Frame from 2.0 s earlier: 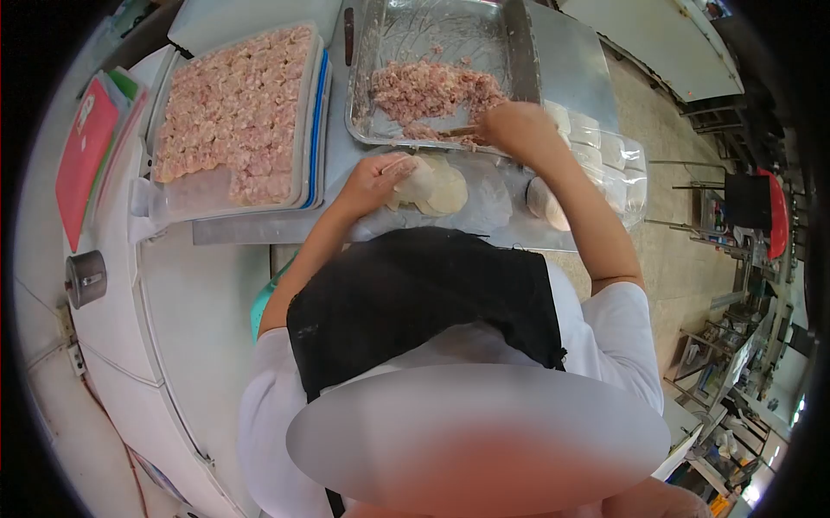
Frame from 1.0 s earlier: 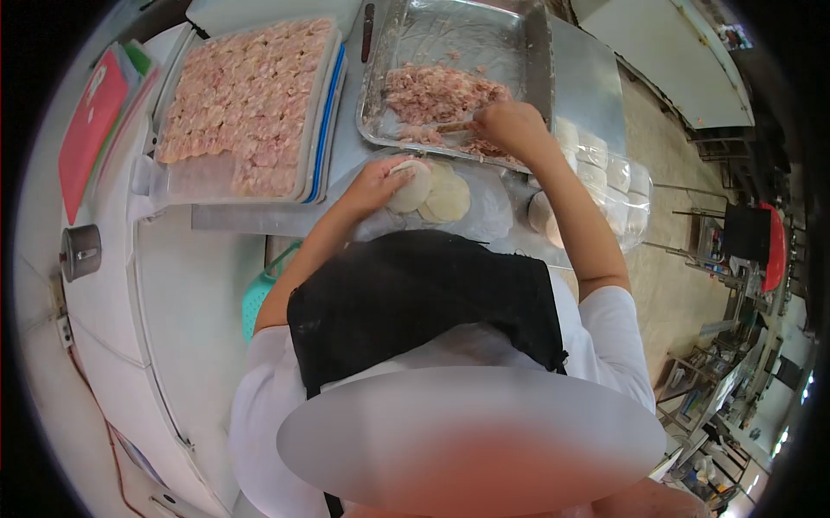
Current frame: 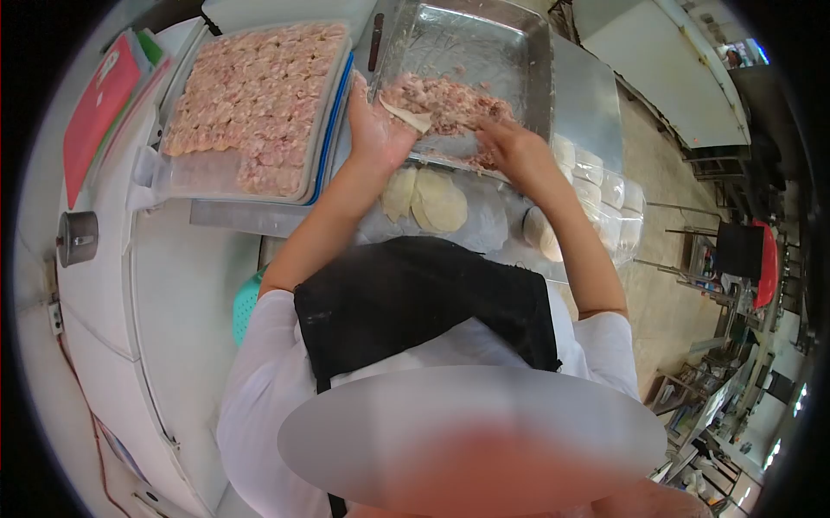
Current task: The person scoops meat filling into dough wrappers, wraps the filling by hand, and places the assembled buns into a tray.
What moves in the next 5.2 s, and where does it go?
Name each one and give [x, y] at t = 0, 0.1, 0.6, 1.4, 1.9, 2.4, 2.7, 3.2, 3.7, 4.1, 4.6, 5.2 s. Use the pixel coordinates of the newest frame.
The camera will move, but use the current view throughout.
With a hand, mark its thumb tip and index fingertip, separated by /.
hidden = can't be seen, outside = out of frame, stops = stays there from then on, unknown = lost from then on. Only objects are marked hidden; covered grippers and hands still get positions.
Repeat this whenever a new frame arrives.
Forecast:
wooden filling spatula: [451, 115] [458, 118] [466, 96] [519, 136] [533, 118] [553, 122] [545, 120] [558, 138] [529, 159] [442, 110] [366, 108] [431, 134]
round dough wrapper for a meat dumpling: [405, 110] [402, 108] [409, 93] [440, 107] [460, 107] [486, 115] [480, 108] [473, 127] [459, 145] [328, 138] [196, 166] [223, 150]
left hand: [357, 75]/[413, 74] [355, 72]/[407, 76] [427, 108]/[417, 63] [468, 133]/[457, 105] [487, 124]/[475, 106] [517, 140]/[505, 103] [521, 137]/[499, 106] [504, 155]/[492, 124] [488, 174]/[490, 140] [361, 180]/[338, 139] [207, 194]/[190, 151] [231, 161]/[210, 119]
right hand: [488, 138]/[488, 124] [489, 140]/[489, 128] [507, 122]/[504, 116] [532, 140]/[529, 130] [565, 136]/[557, 120] [584, 137]/[567, 123] [576, 136]/[566, 118] [589, 158]/[576, 139] [569, 179]/[559, 160] [518, 152]/[507, 124] [412, 150]/[410, 132] [456, 183]/[452, 172]

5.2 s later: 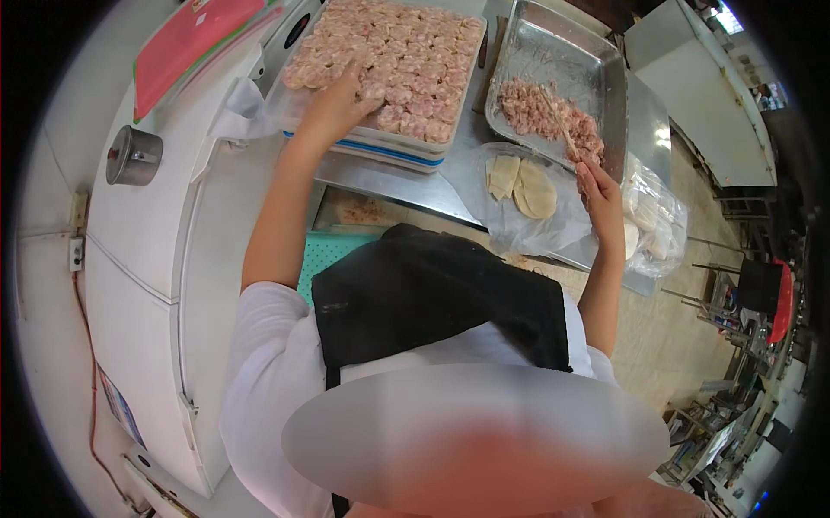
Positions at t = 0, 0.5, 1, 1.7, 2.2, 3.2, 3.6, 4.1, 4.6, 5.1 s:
wooden filling spatula: [562, 126] [574, 141] [681, 163] [746, 238] [760, 266] [763, 278] [672, 212] [600, 179] [610, 166] [592, 154]
round dough wrapper for a meat dumpling: hidden hidden hidden [550, 196] [560, 197] [557, 191] [564, 184] [539, 160] [559, 204] [552, 205]
left hand: [375, 102]/[359, 57] [357, 98]/[345, 58] [513, 113]/[512, 79] [544, 185]/[544, 176] [560, 178]/[553, 173] [549, 170]/[548, 167] [549, 158]/[555, 156] [522, 138]/[525, 139] [576, 196]/[579, 194] [583, 193]/[580, 188]
right hand: [578, 168]/[571, 160] [589, 171]/[580, 164] [653, 168]/[631, 155] [778, 244]/[784, 230] [792, 310]/[801, 287] unknown

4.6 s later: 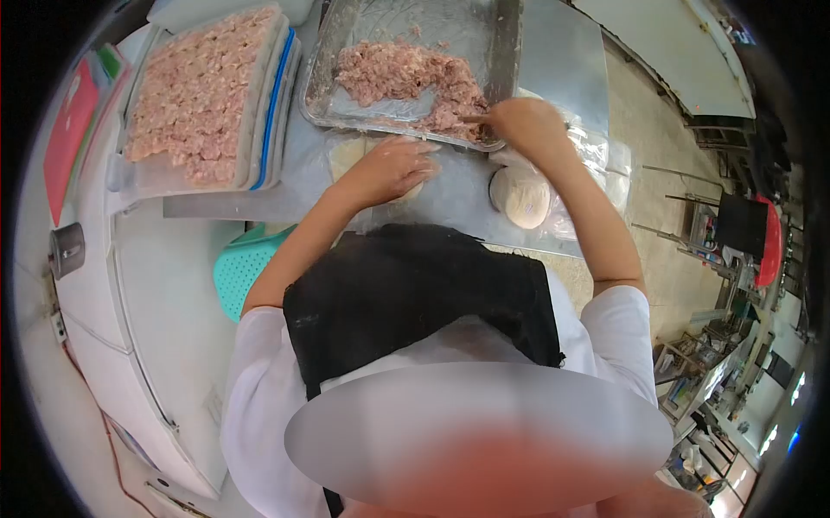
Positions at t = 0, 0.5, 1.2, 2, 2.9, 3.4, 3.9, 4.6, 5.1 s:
wooden filling spatula: [476, 119] [448, 108] [418, 102] [441, 77] [438, 70] [473, 64] [443, 61] [473, 75] [420, 113]
round dough wrapper for a meat dumpling: [406, 185] [405, 186] [392, 172] [355, 80] [370, 79] [403, 58] [386, 58] [407, 69] [335, 117]
left hand: [424, 172]/[433, 166] [440, 163]/[440, 156] [399, 158]/[407, 148] [304, 65]/[336, 48] [312, 56]/[358, 45] [439, 80]/[417, 23] [414, 72]/[394, 58] [433, 92]/[407, 58] [371, 134]/[353, 88]
right hand: [500, 121]/[506, 125] [468, 114]/[471, 115] [439, 105]/[443, 106] [464, 95]/[462, 81] [484, 94]/[471, 69] [517, 77]/[500, 72] [470, 69]/[461, 56] [511, 88]/[500, 73] [478, 127]/[466, 102]

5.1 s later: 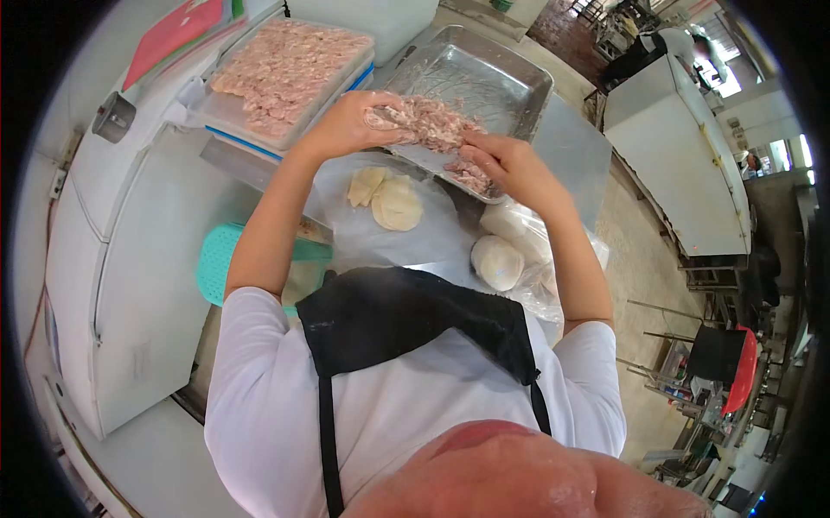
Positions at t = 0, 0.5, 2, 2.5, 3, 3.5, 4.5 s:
wooden filling spatula: [438, 133] [356, 104] [501, 142] [475, 154] [448, 167] [460, 160] [467, 170]
round dough wrapper for a meat dumpling: [383, 117] [242, 101] [275, 102] hidden hidden hidden hidden
round dough wrapper for a meat dumpling: hidden hidden [399, 203] [409, 207] [397, 165] [377, 148] [387, 156]
left hand: [400, 138]/[402, 105] [249, 119]/[250, 90] [282, 98]/[286, 78] [395, 203]/[407, 193] [388, 157]/[387, 152] [365, 147]/[369, 145] [366, 140]/[384, 143]
right hand: [474, 152]/[472, 138] [382, 129]/[389, 116] [524, 148]/[531, 152] [487, 145]/[491, 147] [469, 177]/[472, 177] [483, 164]/[487, 168] [471, 166]/[487, 173]

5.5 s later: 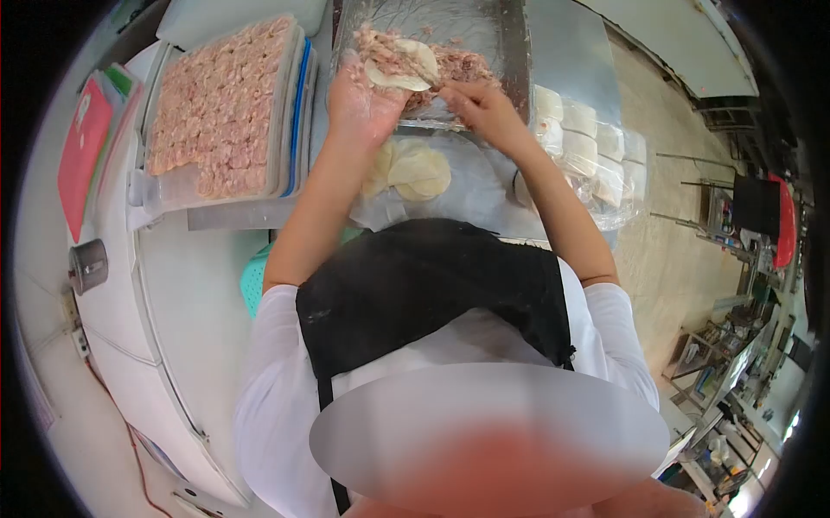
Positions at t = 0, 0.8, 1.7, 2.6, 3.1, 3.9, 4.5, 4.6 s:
wooden filling spatula: [423, 74] [489, 77] [466, 68] [444, 107] [384, 91] [462, 93] [481, 112] [490, 86]
round dough wrapper for a meat dumpling: [401, 63] [396, 65] [392, 82] [340, 127] [167, 187] [181, 176] hidden hidden
round dough wrapper for a meat dumpling: hidden hidden hidden hidden hidden [411, 180] [428, 172] [428, 172]
left hand: [349, 53]/[384, 39] [366, 47]/[386, 35] [421, 92]/[391, 71] [375, 144]/[358, 107] [179, 198]/[155, 171] [185, 181]/[172, 152] [423, 180]/[420, 167] [420, 176]/[416, 167]
right hand: [446, 92]/[441, 92] [523, 91]/[511, 80] [496, 78]/[486, 72] [498, 110]/[483, 89] [421, 125]/[417, 115] [484, 111]/[493, 103] [511, 106]/[517, 104] [505, 95]/[511, 91]

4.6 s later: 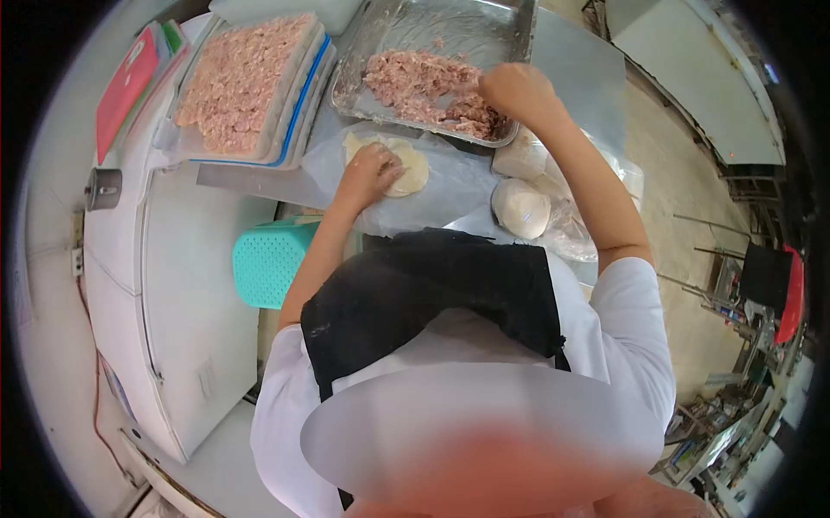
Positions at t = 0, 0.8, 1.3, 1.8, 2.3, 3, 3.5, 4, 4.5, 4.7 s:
wooden filling spatula: [468, 91] [423, 115] [419, 69] [410, 73] [435, 85] [437, 96] [481, 90] [439, 82] [358, 73] [317, 83]
round dough wrapper for a meat dumpling: [405, 168] [335, 117] [352, 94] [375, 47] [377, 79] [389, 88] [389, 73] [380, 77] [279, 81] [247, 89]
left hand: [395, 170]/[394, 162] [332, 115]/[347, 106] [331, 73]/[349, 75] [310, 34]/[375, 28] [330, 57]/[380, 55] [400, 101]/[398, 72] [398, 87]/[383, 62] [400, 95]/[397, 71] [303, 98]/[303, 62] [266, 105]/[265, 78]
right hand: [481, 100]/[490, 99] [427, 117]/[452, 122] [436, 80]/[433, 98] [427, 94]/[430, 92] [460, 109]/[460, 96] [474, 105]/[461, 100] [500, 91]/[495, 84] [473, 96]/[465, 84] [388, 98]/[392, 78] [349, 101]/[354, 83]

